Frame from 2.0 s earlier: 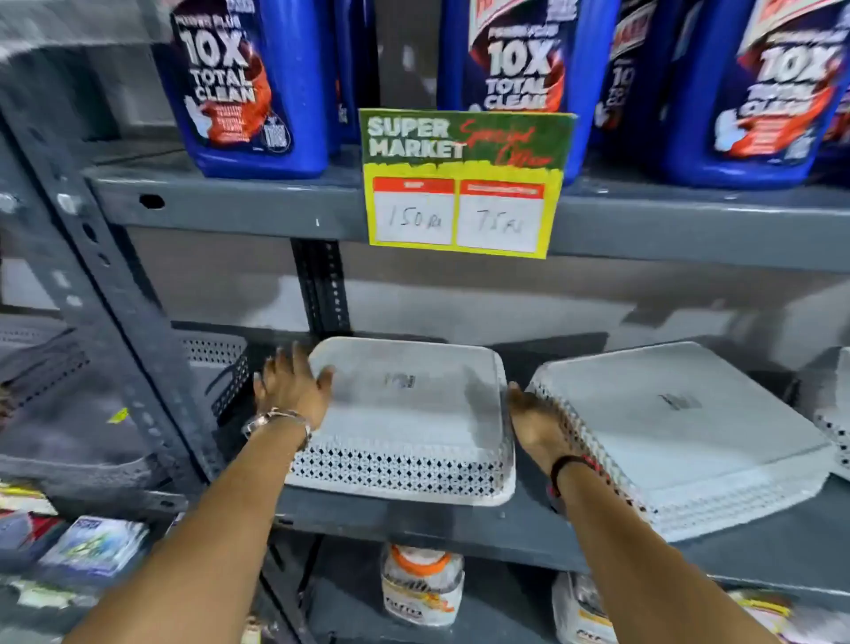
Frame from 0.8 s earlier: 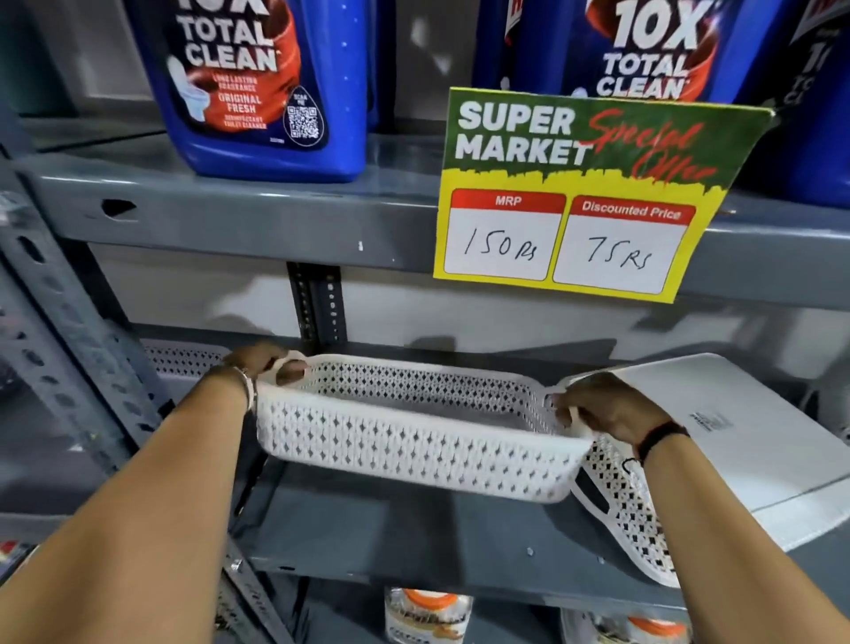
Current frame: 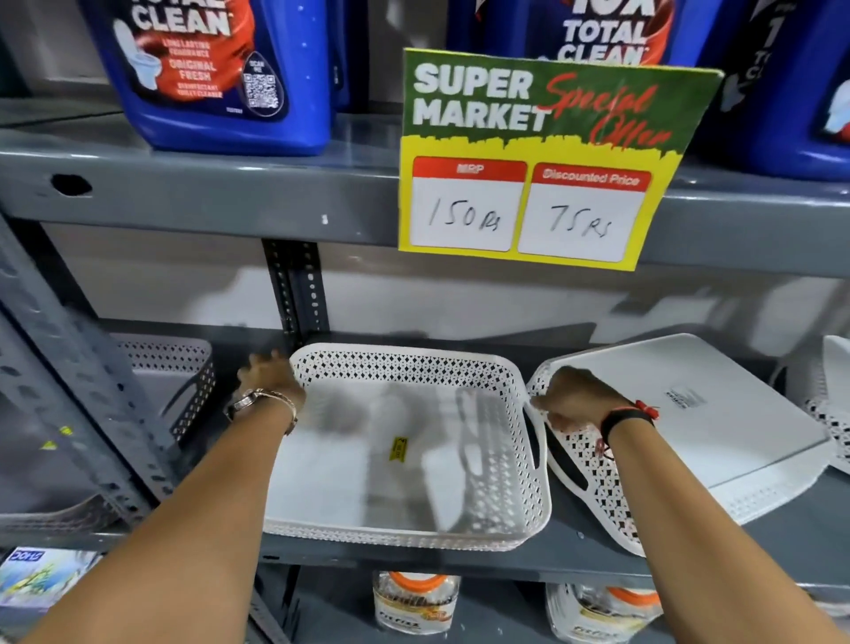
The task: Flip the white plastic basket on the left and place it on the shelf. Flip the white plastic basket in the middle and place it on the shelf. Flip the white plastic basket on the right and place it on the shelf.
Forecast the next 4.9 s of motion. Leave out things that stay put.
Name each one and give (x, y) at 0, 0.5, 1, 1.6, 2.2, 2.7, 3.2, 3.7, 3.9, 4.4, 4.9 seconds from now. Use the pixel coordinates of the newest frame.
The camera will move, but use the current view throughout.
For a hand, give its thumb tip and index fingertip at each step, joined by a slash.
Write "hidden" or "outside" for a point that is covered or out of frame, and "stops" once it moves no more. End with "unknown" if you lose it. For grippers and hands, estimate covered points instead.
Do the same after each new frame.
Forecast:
white perforated plastic basket: (402, 446) (358, 443) stops
white perforated plastic basket: (684, 432) (653, 443) (662, 439) (680, 373) (665, 447) (672, 463) (670, 453) stops
white perforated plastic basket: (826, 396) (826, 396) (826, 396) (826, 396) (826, 396) (826, 396) outside outside outside outside outside
left hand: (286, 386)/(269, 360) (536, 370)/(537, 386) (568, 375)/(547, 374) (538, 302)/(529, 338) (551, 417)/(574, 435) (589, 403)/(555, 409) (825, 369)/(789, 375) (835, 353)/(802, 367) (816, 335)/(781, 358) outside (827, 421)/(794, 421)
right hand: (533, 399)/(550, 419) (736, 350)/(737, 362) (746, 374)/(736, 389) outside/(788, 330) (828, 467)/(826, 464) (846, 465)/outside outside outside outside outside outside

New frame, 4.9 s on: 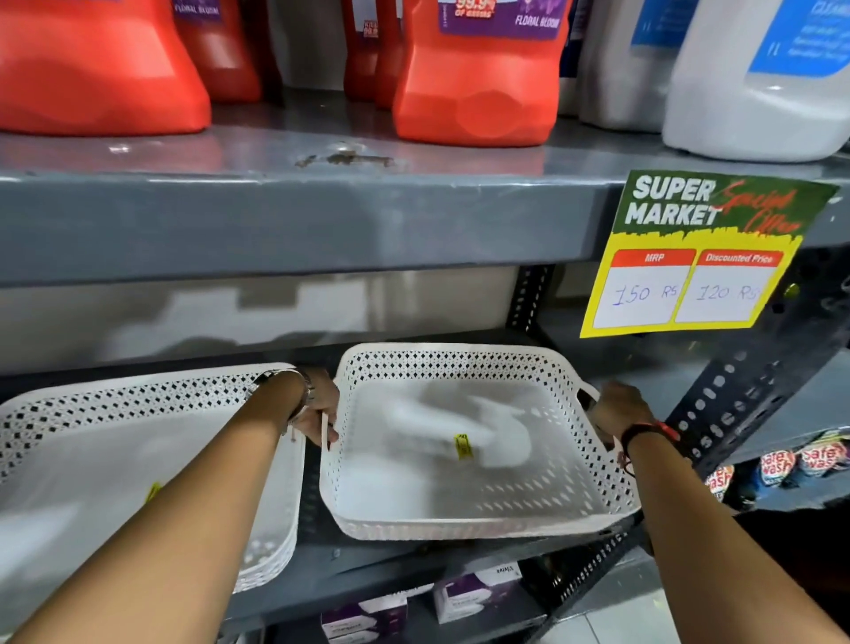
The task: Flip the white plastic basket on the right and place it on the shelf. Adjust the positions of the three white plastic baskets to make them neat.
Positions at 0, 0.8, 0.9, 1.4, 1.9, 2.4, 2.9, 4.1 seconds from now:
white perforated plastic basket: (139, 485) (139, 485) (139, 485) (139, 485) (147, 495) (165, 460) (171, 440) (167, 476)
white perforated plastic basket: (471, 442) (461, 443) (459, 442) (502, 422) stops
left hand: (323, 409)/(322, 411) (329, 409)/(323, 418) (337, 398)/(319, 409) outside outside outside outside outside
right hand: (591, 400)/(596, 405) (579, 379)/(581, 381) (568, 372)/(581, 363) (275, 420)/(331, 388) (295, 424)/(324, 391) (306, 411)/(309, 363) (306, 398)/(308, 348) (316, 416)/(316, 377)

